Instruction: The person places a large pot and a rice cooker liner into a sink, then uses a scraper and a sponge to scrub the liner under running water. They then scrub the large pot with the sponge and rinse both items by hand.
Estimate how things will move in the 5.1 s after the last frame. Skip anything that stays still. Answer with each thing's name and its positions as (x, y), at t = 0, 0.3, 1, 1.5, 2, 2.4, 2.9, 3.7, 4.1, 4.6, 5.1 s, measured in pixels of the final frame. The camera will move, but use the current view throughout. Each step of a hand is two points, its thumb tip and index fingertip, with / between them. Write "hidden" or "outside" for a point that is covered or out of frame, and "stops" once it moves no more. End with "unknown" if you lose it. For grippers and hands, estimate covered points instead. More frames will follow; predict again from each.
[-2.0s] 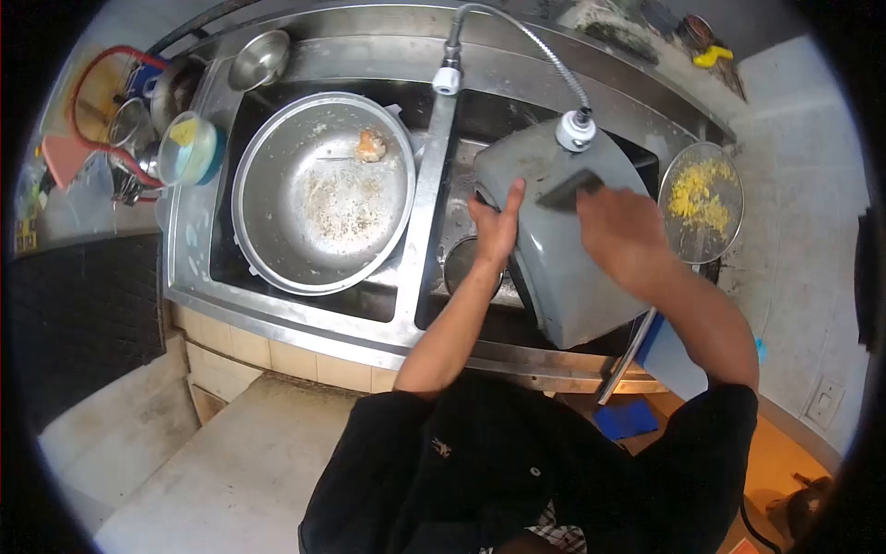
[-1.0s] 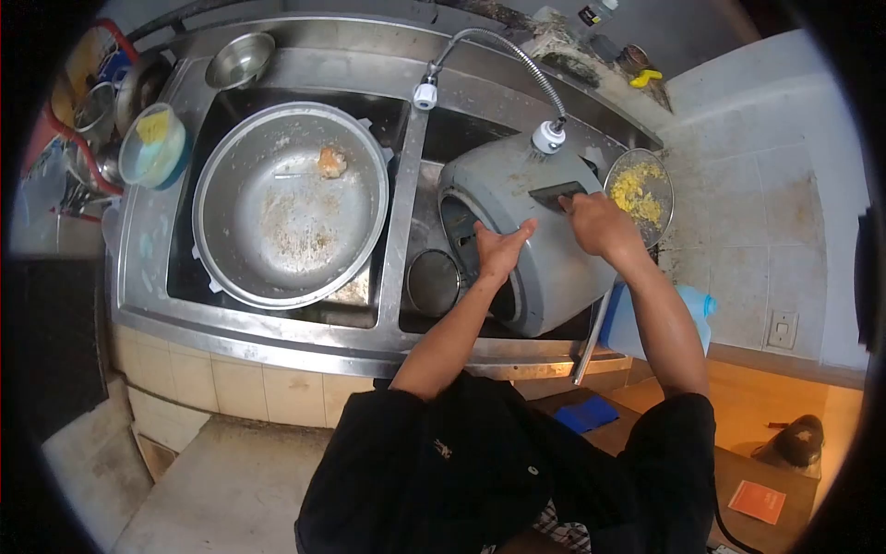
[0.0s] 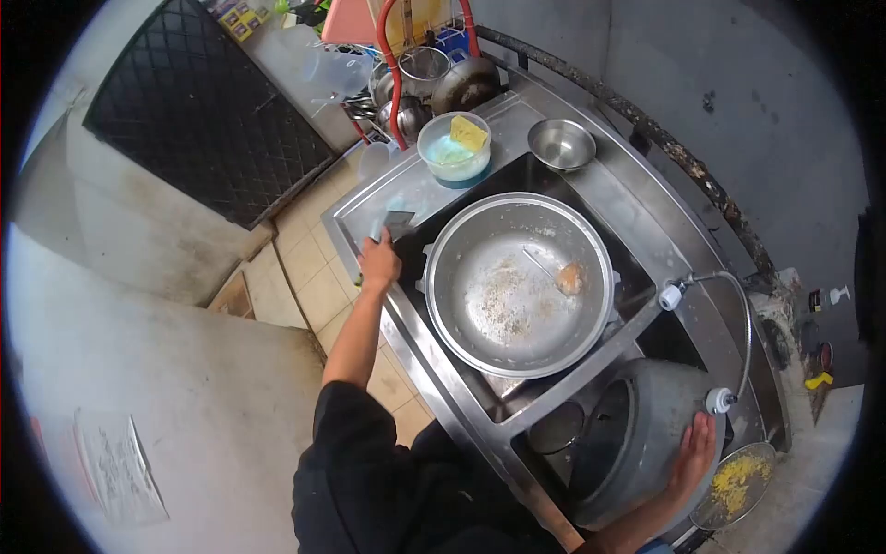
yellow sponge: (468, 133) (468, 133) (462, 132) (466, 139) (537, 202) (584, 284) hidden hidden hidden (571, 314) (597, 337)
flexible faucet hose with white spray head: (718, 400) (718, 400) (718, 400) (718, 400) (705, 387) (612, 283) (607, 299) stops
orange food scrap: (569, 280) (569, 280) (569, 280) (569, 280) (569, 280) (569, 280) (569, 280) (567, 299) hidden hidden hidden
left hand: (391, 253)/(385, 229) (386, 228)/(380, 204) (466, 154)/(459, 146) (469, 147)/(453, 139) (550, 201)/(547, 201) (598, 279)/(601, 283) (582, 307)/(592, 313) (561, 303)/(555, 299) (647, 175)/(649, 174) (583, 297)/(595, 309) (589, 301)/(587, 300)
right hand: (707, 428)/(712, 417) (701, 421)/(701, 410) (633, 415)/(634, 408) (642, 416)/(646, 410) (705, 374)/(715, 371) (623, 275)/(632, 275) (584, 303)/(595, 298) (556, 355)/(559, 353) (552, 360)/(557, 357) (582, 313)/(599, 312) (598, 296)/(593, 298)

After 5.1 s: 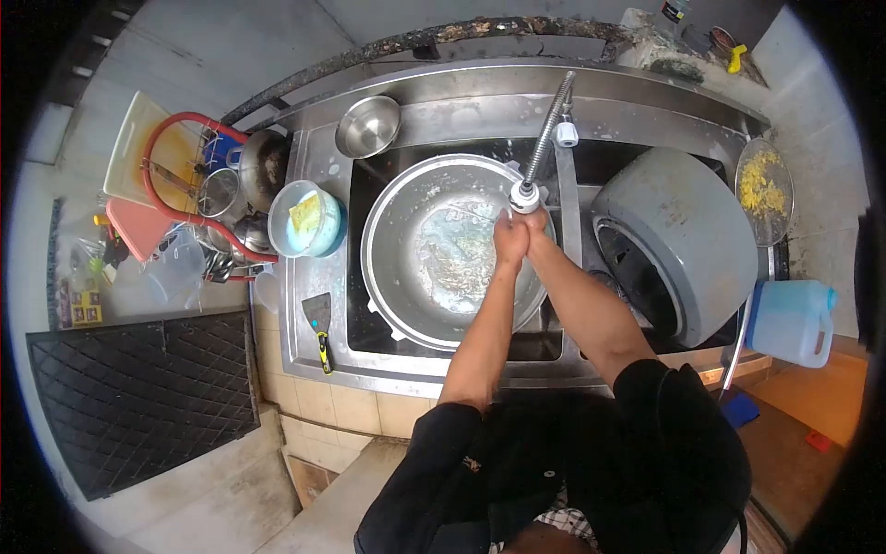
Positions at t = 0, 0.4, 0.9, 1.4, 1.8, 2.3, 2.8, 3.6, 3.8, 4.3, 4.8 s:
large gray rice cooker body: (674, 247) (674, 247) (674, 247) (681, 249) (680, 249) (680, 245) (680, 248) (677, 251) (676, 249) (697, 247) (689, 245)
yellow sponge: (548, 228) (579, 223) (624, 217) (683, 196) (679, 226) (670, 233) (674, 206) (679, 212) (692, 184) (733, 274) (754, 292)
flexible faucet hose with white spray head: (525, 197) (525, 197) (581, 203) (661, 187) stops
left hand: (514, 209)/(512, 209) (528, 216)/(541, 215) (604, 199)/(598, 186) (661, 228)/(638, 228) (646, 216)/(642, 236) (642, 212)/(635, 232) (649, 221)/(641, 238) (652, 228)/(642, 239) (652, 227)/(642, 239) (667, 207)/(637, 184) (661, 230)/(644, 232)
right hand: (516, 196)/(514, 200) (522, 203)/(520, 200) (628, 224)/(631, 216) (683, 199)/(682, 196) (683, 227)/(680, 223) (669, 234)/(664, 230) (677, 201)/(675, 192) (678, 216)/(674, 206) (698, 194)/(697, 180) (725, 285)/(737, 263) (751, 294)/(760, 284)

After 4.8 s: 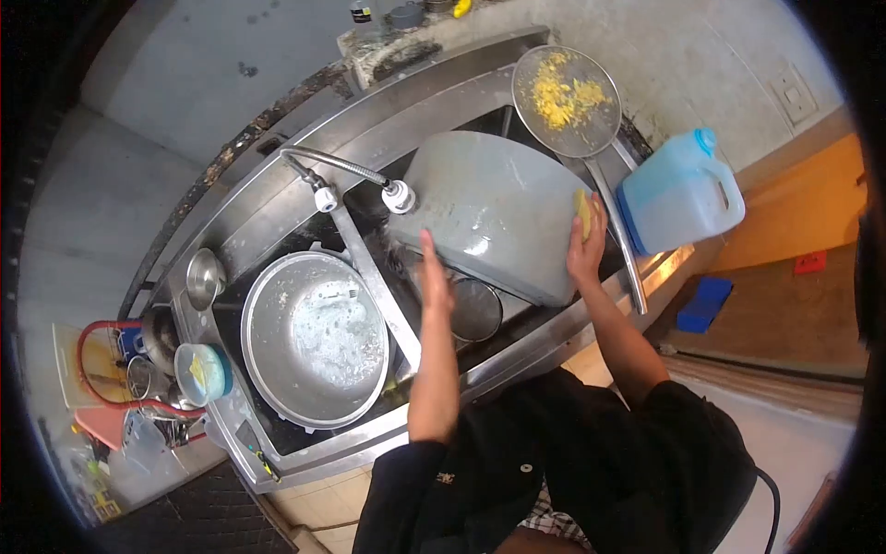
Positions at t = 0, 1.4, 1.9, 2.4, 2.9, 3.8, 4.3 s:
large gray rice cooker body: (491, 215) (465, 230) (474, 229) (473, 222) (460, 242) (451, 233) (451, 233)
metal scraper with black and yellow handle: (256, 447) (256, 447) (256, 447) (256, 447) (256, 447) (259, 431) (354, 302)
yellow sponge: (583, 212) (558, 212) (472, 242) (419, 235) (432, 191) (362, 386) hidden
left hand: (427, 232)/(433, 237) (363, 245)/(385, 232) (381, 257)/(409, 250) (390, 257)/(419, 248) (394, 244)/(425, 253) (284, 433)/(291, 439) (395, 315)/(372, 300)
right hand: (578, 218)/(588, 198) (556, 221)/(558, 198) (487, 247)/(465, 227) (430, 246)/(418, 238) (442, 201)/(429, 189) (372, 402)/(364, 385) (368, 321)/(351, 297)

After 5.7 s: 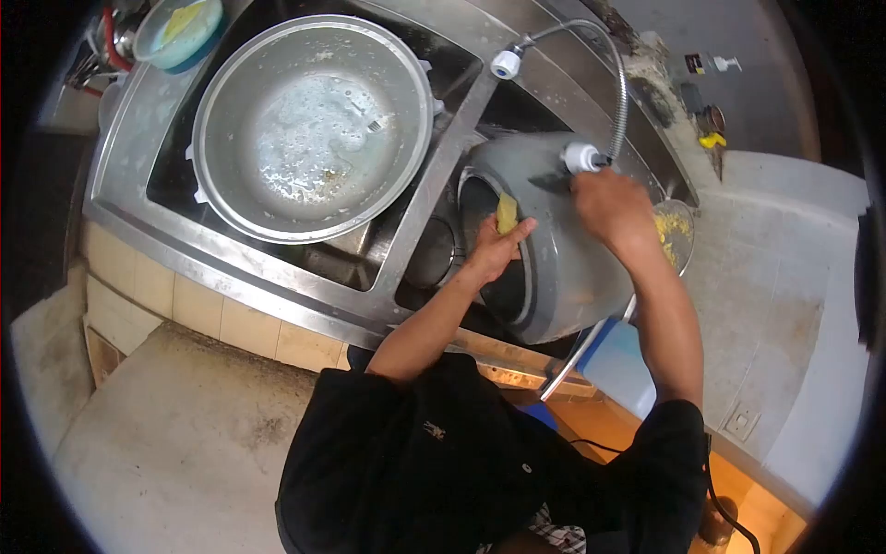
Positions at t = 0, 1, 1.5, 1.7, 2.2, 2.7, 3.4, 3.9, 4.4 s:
large gray rice cooker body: (554, 238) (550, 237) (549, 240) (553, 241) (555, 241) (577, 240) (551, 242) stops
metal scraper with black and yellow handle: (561, 183) (565, 194) (586, 218) (610, 220) (626, 306) (610, 290) (565, 279) (532, 198) (597, 209)
yellow sponge: (507, 213) (509, 215) (509, 211) (504, 203) (480, 169) (500, 209) (490, 196) (485, 192) (483, 183)
left hand: (532, 223)/(526, 218) (533, 220)/(526, 216) (532, 221)/(525, 215) (535, 205)/(528, 204) (493, 153)/(499, 158) (519, 202)/(520, 207) (508, 189)/(514, 191) (507, 184)/(518, 187) (502, 176)/(508, 180)
right hand: (588, 191)/(591, 195) (595, 198)/(593, 200) (611, 241)/(599, 232) (636, 255)/(630, 255) (639, 337)/(633, 316) (606, 328)/(604, 305) (578, 311)/(578, 293) (544, 231)/(543, 224) (614, 248)/(611, 225)

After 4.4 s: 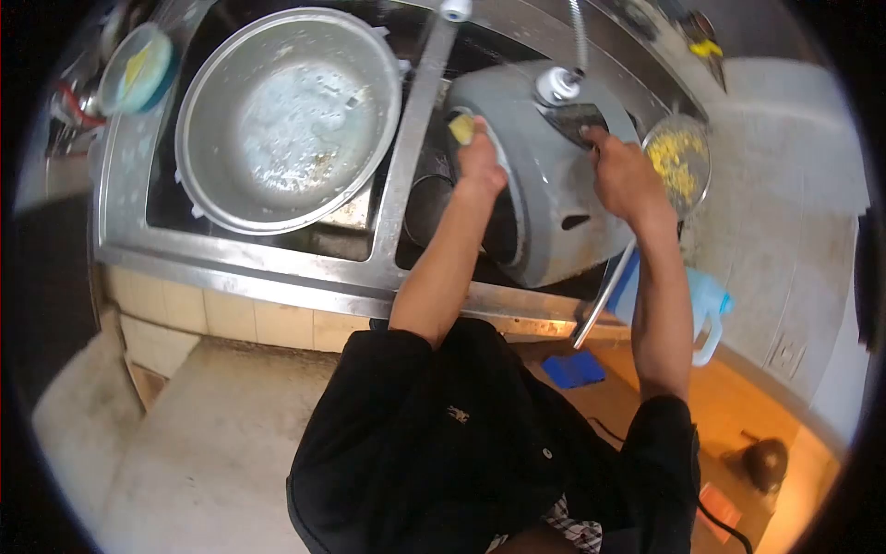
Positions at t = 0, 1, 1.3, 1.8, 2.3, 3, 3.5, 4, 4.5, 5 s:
large gray rice cooker body: (543, 173) (556, 171) (545, 172) (543, 169) (537, 170) (525, 172) (514, 171) (522, 162) stops
metal scraper with black and yellow handle: (581, 127) (593, 257) (590, 224) (538, 119) (534, 108) (474, 104) (464, 94) (491, 84) (509, 88) (514, 79)
yellow sponge: (462, 129) (459, 148) (436, 111) (461, 138) (468, 142) (482, 139) stops
left hand: (479, 117)/(490, 121) (476, 132)/(485, 140) (459, 94)/(472, 93) (475, 127)/(484, 136) (484, 136)/(487, 137) (499, 138)/(495, 140) stops
right hand: (609, 166)/(601, 142) (593, 297)/(599, 268) (597, 268)/(597, 239) (570, 133)/(564, 121) (568, 115)/(561, 107) (488, 101)/(501, 103) (478, 91)/(493, 90) (521, 86)/(516, 78) (531, 85)/(528, 80) (541, 72)/(542, 72)

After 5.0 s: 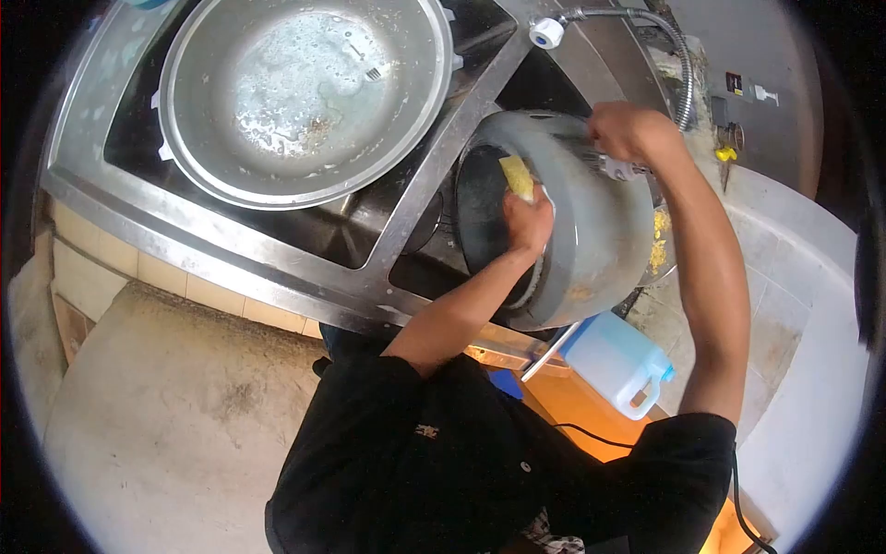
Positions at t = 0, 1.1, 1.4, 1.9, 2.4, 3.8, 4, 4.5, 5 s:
large gray rice cooker body: (556, 219) (561, 221) (561, 221) (568, 219) (601, 224) (598, 228) (594, 222) (598, 218) (610, 235)
metal scraper with black and yellow handle: (579, 136) (598, 184) (598, 183) (605, 205) (648, 240) (676, 217) (669, 200) (659, 183) (668, 177)
yellow sponge: (516, 176) (516, 174) (517, 175) (533, 168) (598, 138) (538, 190) (539, 191) (539, 192) (665, 145)
flexible faucet hose with white spray head: (619, 166) (619, 166) (619, 166) (619, 166) (619, 166) (619, 166) (619, 166) (619, 166) (654, 162)
left hand: (535, 182)/(534, 182) (537, 181)/(536, 187) (540, 181)/(542, 186) (545, 169)/(521, 156) (596, 156)/(603, 142) (573, 180)/(557, 188) (574, 179)/(556, 187) (569, 197)/(547, 177) (675, 163)/(674, 149)
right hand: (610, 144)/(607, 141) (632, 221)/(628, 206) (632, 218)/(625, 199) (626, 247)/(616, 226) (637, 267)/(654, 251) (684, 250)/(682, 239) (679, 227)/(677, 217) (675, 187)/(672, 181) (674, 201)/(672, 192)

